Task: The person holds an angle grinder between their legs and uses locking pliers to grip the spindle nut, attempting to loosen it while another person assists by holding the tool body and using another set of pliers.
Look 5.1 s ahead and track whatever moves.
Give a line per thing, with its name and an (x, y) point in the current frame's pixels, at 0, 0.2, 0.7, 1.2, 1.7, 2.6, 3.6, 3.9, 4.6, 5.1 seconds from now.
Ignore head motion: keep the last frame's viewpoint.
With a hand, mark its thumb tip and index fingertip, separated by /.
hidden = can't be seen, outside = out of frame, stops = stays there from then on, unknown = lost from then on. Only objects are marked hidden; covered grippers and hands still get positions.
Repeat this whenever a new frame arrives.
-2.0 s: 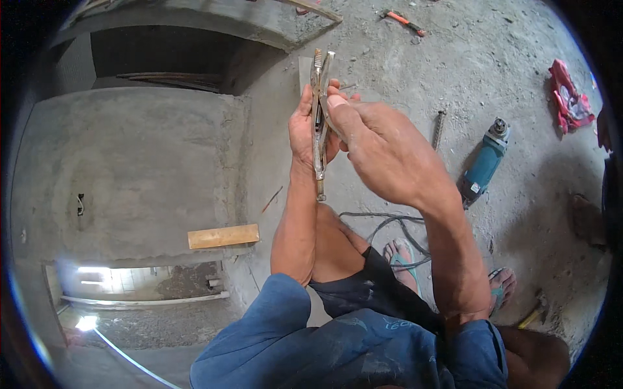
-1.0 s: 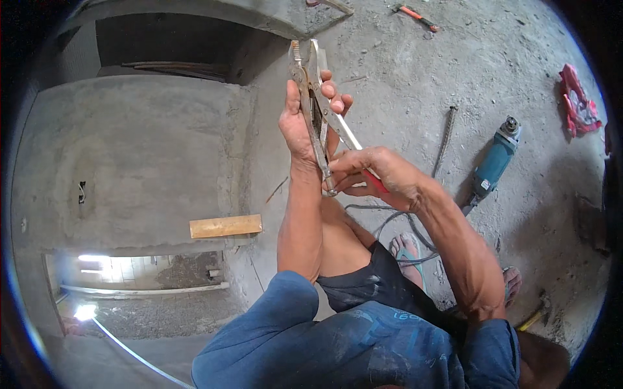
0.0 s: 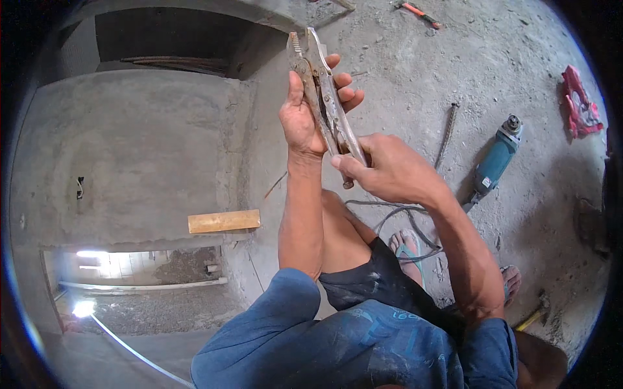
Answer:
metal locking pliers: (326, 103) (323, 103) (319, 106) (330, 105) (344, 106) (352, 105) (348, 110) (345, 112) (344, 111) (336, 106)
left hand: (285, 75)/(330, 56) (284, 77)/(328, 59) (288, 81)/(326, 66) (297, 79)/(339, 62) (310, 76)/(358, 74) (319, 76)/(365, 73) (322, 77)/(348, 86) (317, 77)/(344, 88) (313, 77)/(342, 81) (298, 79)/(330, 69)
right hand: (340, 150)/(357, 172) (353, 162)/(349, 164) (340, 133)/(339, 167) (349, 127)/(347, 151) (360, 136)/(362, 158) (371, 126)/(356, 144) (376, 139)/(374, 138) (353, 147)/(372, 134) (350, 154)/(376, 124) (377, 137)/(370, 127)

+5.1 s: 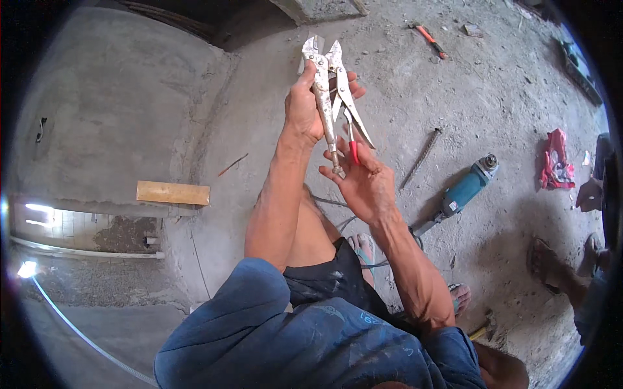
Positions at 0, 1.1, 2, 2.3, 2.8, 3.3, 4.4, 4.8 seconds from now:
metal locking pliers: (333, 100) (340, 105) (352, 111) (360, 115) (355, 121) (354, 121) (353, 138) (353, 142)
left hand: (304, 63)/(338, 63) (321, 67)/(357, 75) (336, 72)/(373, 88) (352, 76)/(371, 98) (350, 82)/(369, 105) (348, 81)/(376, 100) (322, 43)/(371, 89) (314, 52)/(344, 94)
right hand: (366, 141)/(358, 129) (331, 168)/(335, 146) (341, 170)/(352, 163) (344, 173)/(352, 168) (348, 176)/(342, 154) (369, 135)/(338, 154) (336, 165)/(349, 182) (345, 160)/(342, 179)

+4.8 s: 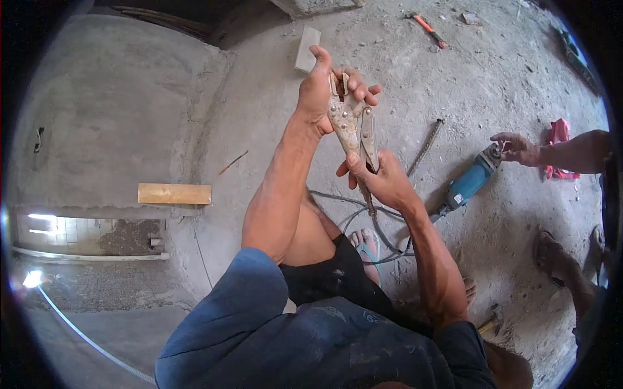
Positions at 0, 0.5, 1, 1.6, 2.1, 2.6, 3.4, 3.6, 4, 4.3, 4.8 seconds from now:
metal locking pliers: (355, 136) (350, 135) (349, 137) (353, 138) (348, 141) (353, 141) (339, 139) (328, 129) (309, 118) (306, 119) (293, 127)
left hand: (310, 44)/(343, 87) (299, 47)/(340, 87) (296, 49)/(346, 86) (306, 49)/(355, 91) (301, 50)/(330, 89) (304, 48)/(336, 88) (286, 39)/(310, 73) (263, 39)/(289, 68) (228, 47)/(258, 69) (215, 52)/(245, 71) (202, 63)/(226, 87)
right hand: (348, 154)/(345, 174) (347, 155)/(339, 170) (349, 164)/(346, 174) (359, 164)/(337, 180) (359, 152)/(345, 177) (370, 150)/(356, 179) (384, 145)/(345, 174) (401, 162)/(351, 181) (357, 185)/(364, 188) (360, 164)/(354, 196) (355, 164)/(350, 196)

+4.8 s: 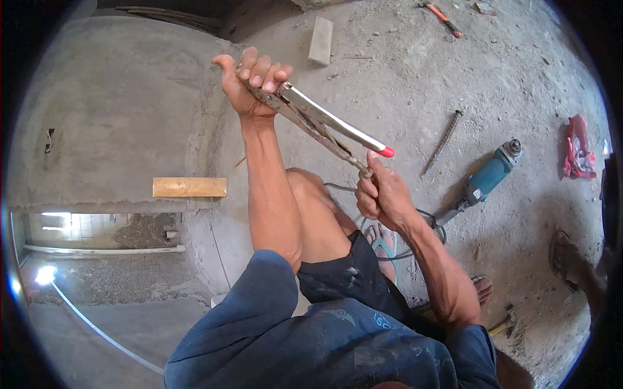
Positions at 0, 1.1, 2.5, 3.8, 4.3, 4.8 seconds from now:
metal locking pliers: (307, 119) (357, 124) (361, 130) (366, 135) (347, 131) (334, 129)
left hand: (210, 56)/(235, 79) (287, 28)/(336, 69) (312, 32)/(362, 80) (320, 30)/(373, 81) (298, 29)/(336, 72) (282, 29)/(313, 72)
right hand: (373, 156)/(367, 191) (367, 153)/(382, 162) (376, 143)/(357, 186) (390, 133)/(361, 185) (385, 132)/(342, 172) (367, 200)/(353, 172)

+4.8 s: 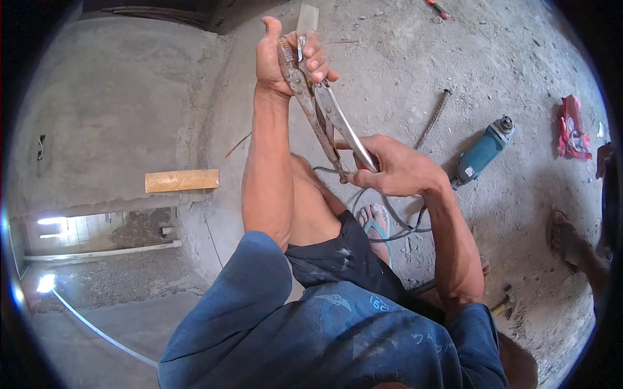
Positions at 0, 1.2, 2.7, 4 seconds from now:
metal locking pliers: (318, 107) (348, 110) (458, 112) (529, 136)
left hand: (263, 13)/(295, 52) (288, 18)/(352, 55) (423, 31)/(451, 62) (528, 94)/(525, 102)
right hand: (356, 178)/(341, 150) (329, 153)/(348, 165) (452, 134)/(459, 126) (523, 175)/(517, 154)

